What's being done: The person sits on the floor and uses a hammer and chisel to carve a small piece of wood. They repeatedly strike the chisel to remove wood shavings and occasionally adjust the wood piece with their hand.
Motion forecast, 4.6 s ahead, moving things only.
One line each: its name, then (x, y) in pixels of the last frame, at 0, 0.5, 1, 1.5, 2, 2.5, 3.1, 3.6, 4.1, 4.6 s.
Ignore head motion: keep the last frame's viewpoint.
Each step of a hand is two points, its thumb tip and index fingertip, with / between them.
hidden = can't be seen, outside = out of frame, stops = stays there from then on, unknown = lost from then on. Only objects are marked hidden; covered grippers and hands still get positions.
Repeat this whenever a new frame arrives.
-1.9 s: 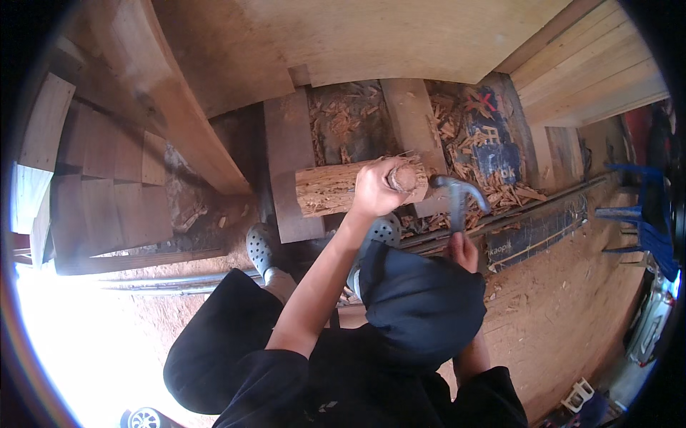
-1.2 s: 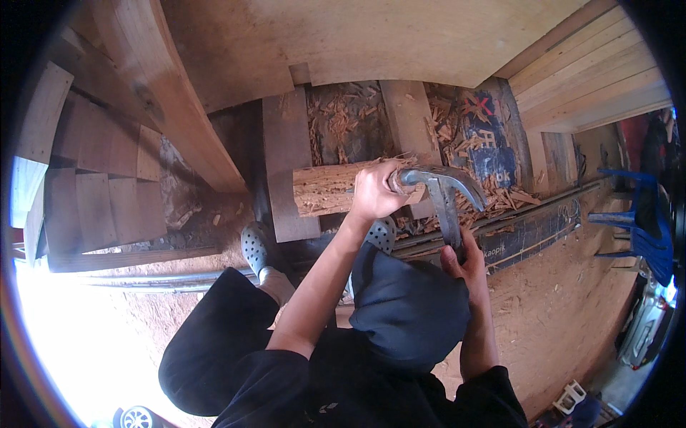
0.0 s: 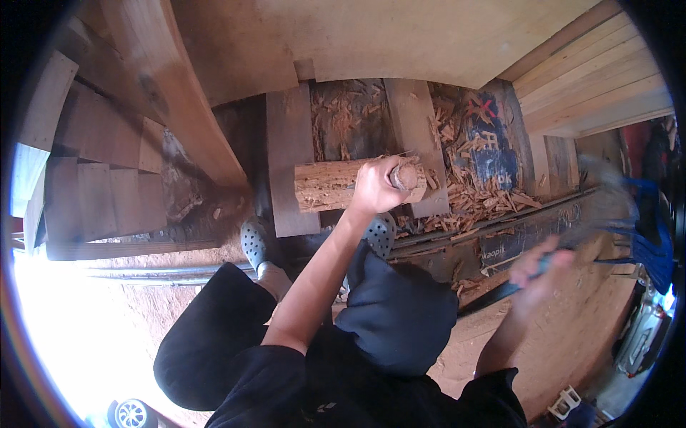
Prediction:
claw hammer: (563, 244) (556, 237) (545, 227) (508, 222) (456, 217) (431, 207) (421, 200) (424, 211) (413, 181) (415, 171)
wooden-handled chisel: (399, 178) (397, 177) (397, 176) (397, 177) (396, 177) (403, 179) (322, 177) (402, 182) (436, 220) (420, 203)
left hand: (406, 183)/(405, 167) (402, 181)/(399, 168) (403, 184)/(401, 171) (403, 182)/(399, 168) (406, 185)/(401, 173) (422, 192)/(412, 170) (346, 201)/(339, 184) (408, 192)/(410, 174) (443, 228)/(443, 217) (427, 210)/(431, 194)
right hand: (567, 256)/(542, 250) (544, 260)/(523, 260) (525, 245)/(511, 248) (489, 248)/(496, 242) (445, 239)/(453, 237) (423, 222)/(437, 228) (419, 217)/(435, 219) stops

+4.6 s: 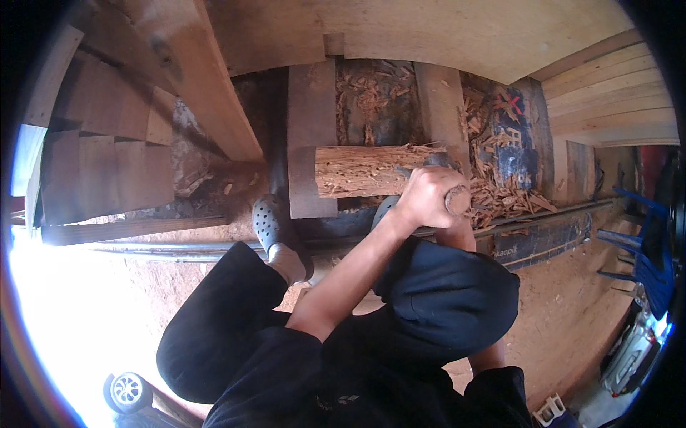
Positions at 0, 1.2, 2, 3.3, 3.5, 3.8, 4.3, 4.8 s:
claw hammer: (442, 162) (446, 158) (451, 215) (465, 213) (506, 215) (488, 215) (491, 219) (571, 260)
wooden-handled chisel: (450, 197) (443, 187) (445, 178) (455, 183) (450, 170) (441, 166) (442, 169) (445, 173)
left hand: (456, 205)/(462, 189) (454, 190)/(455, 174) (453, 187)/(455, 168) (460, 189)/(464, 171) (457, 176)/(458, 161) (452, 175)/(452, 157) (455, 177)/(451, 163) (456, 181)/(451, 165)
right hand: (438, 212)/(454, 212) (439, 213)/(455, 214) (440, 212)/(455, 211) (455, 223)/(461, 220) (494, 241)/(488, 239) (478, 241)/(487, 220) (479, 239)/(483, 232) (533, 275)/(522, 257)

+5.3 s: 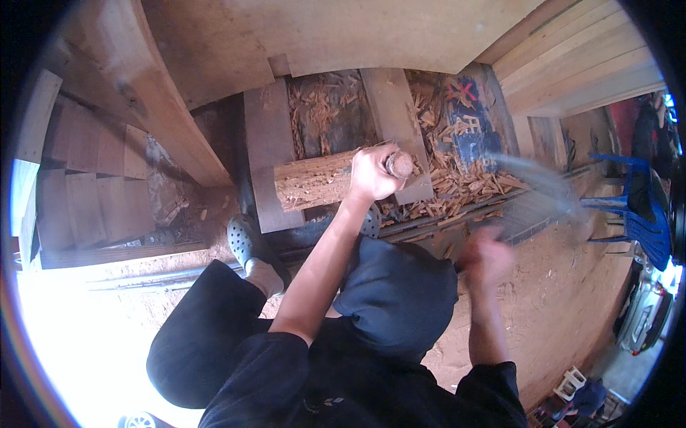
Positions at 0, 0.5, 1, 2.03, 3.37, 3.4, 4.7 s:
claw hammer: (520, 219) (539, 238) (562, 253) (411, 198) (407, 196) (407, 196) (416, 209)
wooden-handled chisel: (393, 165) (393, 165) (393, 165) (397, 165) (327, 161) (331, 160) (402, 185)
left hand: (401, 171)/(399, 158) (399, 172)/(397, 157) (398, 173)/(399, 155) (419, 177)/(402, 162) (358, 178)/(347, 163) (361, 176)/(349, 162) (407, 191)/(407, 178)
right hand: (475, 241)/(478, 220) (490, 246)/(486, 227) (563, 267)/(535, 248) (403, 212)/(422, 211) (399, 216)/(420, 217) (400, 216)/(420, 217) (400, 216)/(413, 220)

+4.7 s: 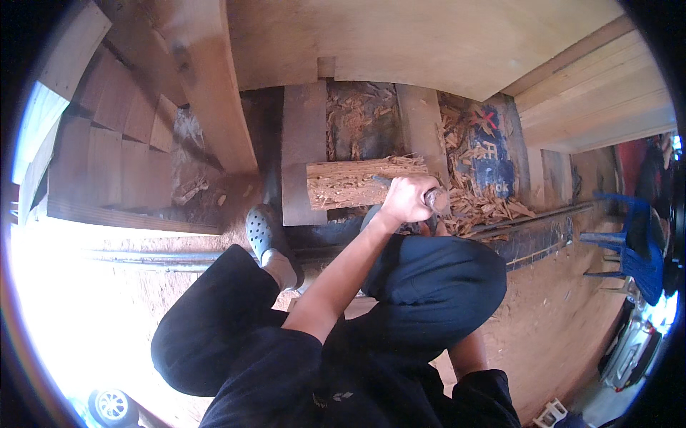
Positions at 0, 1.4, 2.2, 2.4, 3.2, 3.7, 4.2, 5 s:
claw hammer: (433, 223) (458, 232) (544, 268) (558, 302) (471, 240) (454, 235) (470, 229) (467, 251)
wooden-handled chisel: (429, 197) (427, 191) (429, 191) (431, 192) (427, 185) (423, 185) (424, 184) (416, 186)
left hand: (433, 203)/(434, 191) (438, 201)/(436, 189) (433, 200)/(437, 184) (432, 199)/(437, 186) (430, 195)/(432, 180) (432, 193)/(432, 181) (433, 191)/(431, 181) (420, 194)/(424, 177)
right hand: (418, 227)/(429, 233) (445, 252)/(444, 250) (530, 281)/(515, 278) (559, 309)/(544, 289) (461, 253)/(464, 254) (446, 250)/(455, 248) (460, 245)/(464, 248) (460, 264)/(454, 267)

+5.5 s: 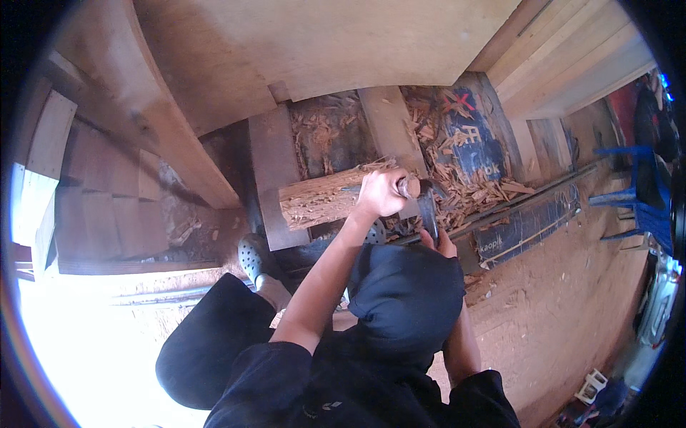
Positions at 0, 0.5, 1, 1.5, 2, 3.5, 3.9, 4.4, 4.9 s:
claw hammer: (429, 216) (416, 214) (412, 208) stops
wooden-handled chisel: (402, 187) (401, 187) (377, 182) (348, 182) (367, 182) (360, 190) (356, 181) (350, 179) (283, 173)
left hand: (407, 196)/(406, 180) (409, 194)/(412, 178) (391, 197)/(386, 179) (369, 198)/(362, 182) (381, 190)/(377, 181) (365, 194)/(362, 178) (360, 187)/(358, 171) (360, 186)/(353, 171) (312, 180)/(299, 171)
right hand: (422, 234)/(433, 225) (410, 224)/(424, 198) (410, 224)/(422, 199) (408, 221)/(423, 197) (411, 222)/(423, 198) (406, 220)/(418, 196) (409, 220)/(421, 197) (408, 219)/(421, 196) (405, 216)/(418, 194)

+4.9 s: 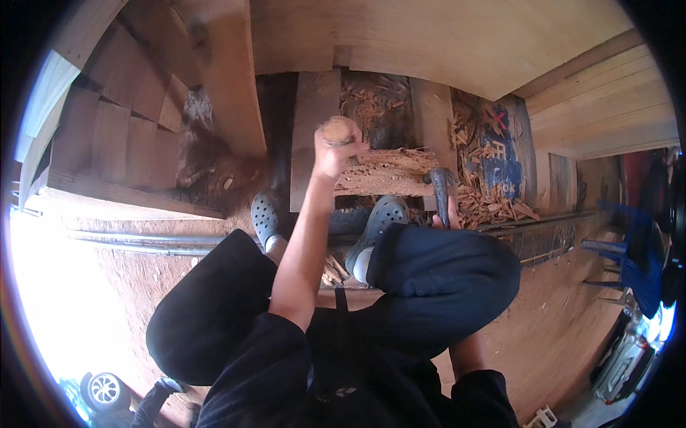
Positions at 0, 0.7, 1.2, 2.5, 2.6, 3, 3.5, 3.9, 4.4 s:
claw hammer: (442, 198) (441, 198) (443, 198) (426, 195) (418, 195) (498, 201) (454, 182) (444, 185) (442, 186)
wooden-handled chisel: (338, 134) (374, 143) (394, 148) (378, 150) (375, 148) (380, 150) stops
left hand: (366, 149)/(355, 136) (395, 160)/(388, 144) (406, 162)/(400, 146) (401, 161)/(400, 147) (399, 160)/(398, 147) (396, 165)/(390, 148) (405, 161)/(397, 144) stops
right hand: (435, 208)/(451, 190) (438, 211)/(453, 194) (442, 213)/(456, 196) (415, 219)/(438, 192) (407, 225)/(430, 198) (488, 227)/(503, 190) (453, 205)/(459, 170) (439, 208)/(452, 178) (431, 213)/(439, 206)

